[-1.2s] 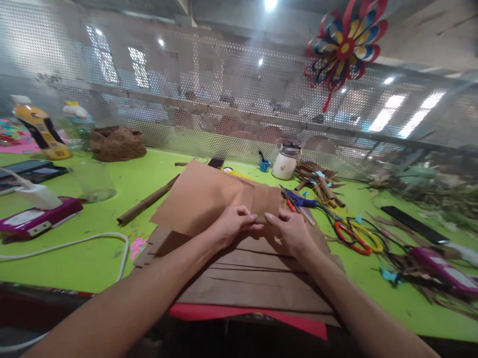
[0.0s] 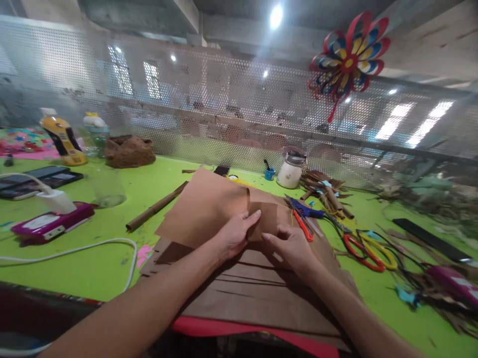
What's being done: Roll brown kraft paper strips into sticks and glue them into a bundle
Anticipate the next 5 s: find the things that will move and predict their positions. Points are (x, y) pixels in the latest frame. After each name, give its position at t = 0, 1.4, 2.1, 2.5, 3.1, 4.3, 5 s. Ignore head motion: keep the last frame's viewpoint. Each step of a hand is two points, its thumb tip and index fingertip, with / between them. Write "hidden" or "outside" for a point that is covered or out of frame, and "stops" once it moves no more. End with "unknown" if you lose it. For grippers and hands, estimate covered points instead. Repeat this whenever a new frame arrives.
folded brown kraft paper piece: (262, 221) (262, 224) (265, 219) (269, 212) (269, 210) (269, 209) (262, 220)
left hand: (262, 214)/(271, 214) (259, 210)/(265, 209) (263, 212)/(268, 219) (269, 225)/(264, 235) (270, 225)/(262, 232) (269, 228)/(267, 233) (257, 210)/(261, 206)
right hand: (266, 236)/(268, 240) (261, 241)/(266, 244) (268, 235)/(271, 243) (273, 230)/(276, 237) (276, 229)/(275, 234) (279, 227)/(274, 238) (270, 238)/(265, 250)

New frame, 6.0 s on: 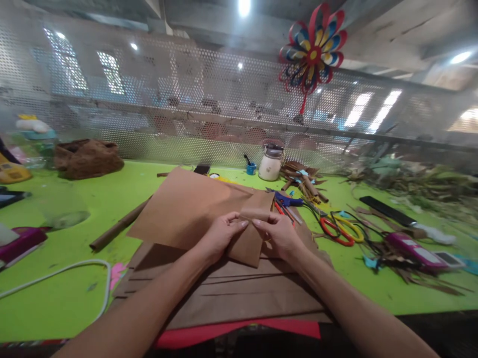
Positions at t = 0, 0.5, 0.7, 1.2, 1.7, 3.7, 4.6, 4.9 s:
folded brown kraft paper piece: (249, 239) (248, 235) (247, 235) (252, 237) (252, 235) (254, 250) (249, 253) (248, 251)
left hand: (249, 222)/(250, 219) (250, 222)/(256, 219) (249, 222)/(254, 214) (253, 227)/(258, 219) (250, 225)/(255, 218) (256, 237)/(264, 228) (256, 230)/(263, 229) (255, 231)/(262, 229)
right hand: (255, 223)/(253, 219) (257, 220)/(255, 219) (260, 215)/(261, 222) (298, 199)/(297, 202) (294, 204)/(287, 196) (282, 220)/(269, 201) (279, 223)/(267, 203) (281, 222)/(276, 195)

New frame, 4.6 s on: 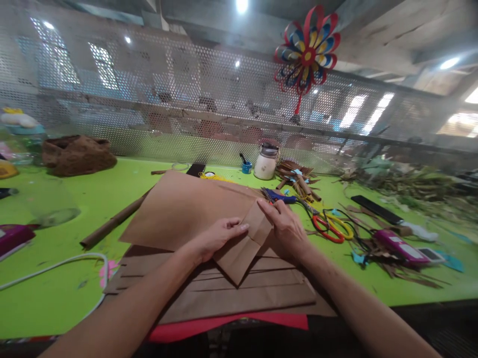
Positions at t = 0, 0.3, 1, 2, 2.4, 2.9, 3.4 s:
folded brown kraft paper piece: (242, 251) (241, 249) (243, 255) (241, 252) (240, 241) (241, 241) (244, 238)
left hand: (248, 228)/(255, 226) (248, 229)/(254, 227) (252, 237)/(259, 228) (250, 229)/(258, 227) (242, 218)/(248, 215) (240, 217)/(246, 220) (248, 226)/(252, 224)
right hand: (272, 221)/(260, 202) (274, 220)/(269, 194) (268, 215)/(264, 211) (264, 213)/(268, 196) (254, 223)/(252, 230) (254, 224)/(259, 233) (256, 221)/(262, 232)

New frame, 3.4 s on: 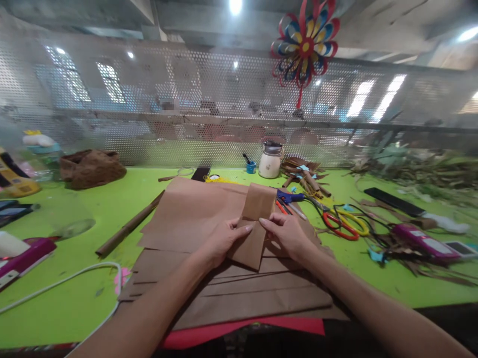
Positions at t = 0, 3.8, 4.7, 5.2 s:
folded brown kraft paper piece: (251, 240) (249, 248) (249, 251) (248, 256)
brown kraft paper offcut strip: hidden (269, 182) (258, 212) (258, 212)
large scissors with red and yellow handles: (338, 218) (313, 251) (306, 255) hidden
right hand: (263, 222)/(270, 233) (306, 260)/(301, 253) (301, 267)/(296, 257) unknown

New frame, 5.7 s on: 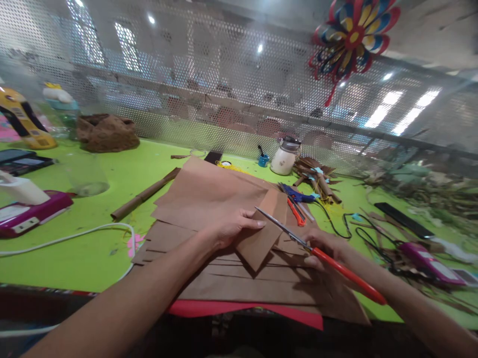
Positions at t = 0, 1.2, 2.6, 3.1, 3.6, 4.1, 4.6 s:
folded brown kraft paper piece: (258, 244) (249, 213) stops
brown kraft paper offcut strip: (275, 204) (275, 204) (365, 280) (364, 324) (371, 336) (355, 333) (298, 317)
large scissors with red and yellow handles: hidden (349, 232) (362, 250) stops
left hand: (266, 225)/(271, 225) (249, 199)/(250, 198) (250, 200)/(250, 198) stops

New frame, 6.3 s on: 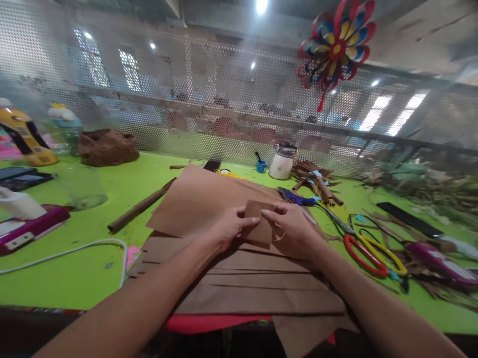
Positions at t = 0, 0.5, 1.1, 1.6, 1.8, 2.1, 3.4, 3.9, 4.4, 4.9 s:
folded brown kraft paper piece: (258, 223) (254, 212) (256, 224) (255, 217) (255, 216) (259, 217) (248, 207) (245, 206) (245, 204) (242, 202)
large scissors with red and yellow handles: (361, 247) (361, 247) (361, 247) (361, 247) (361, 247) (361, 247) (361, 247) (355, 240) (347, 247) (332, 263)
left hand: (260, 220)/(263, 212) (259, 218)/(260, 213) (254, 210)/(254, 212) (247, 205)/(250, 207) (246, 204)/(251, 207) (253, 210)/(255, 210) (241, 204)/(242, 202) (238, 202)/(240, 200) (236, 203)/(239, 200) (232, 201)/(235, 198)
right hand: (264, 213)/(270, 221) (262, 220)/(260, 222) (265, 227)/(270, 232) (265, 219)/(270, 227) (269, 211)/(270, 226) (271, 208)/(279, 222) (279, 198)/(281, 211) (368, 253)/(354, 230) unknown

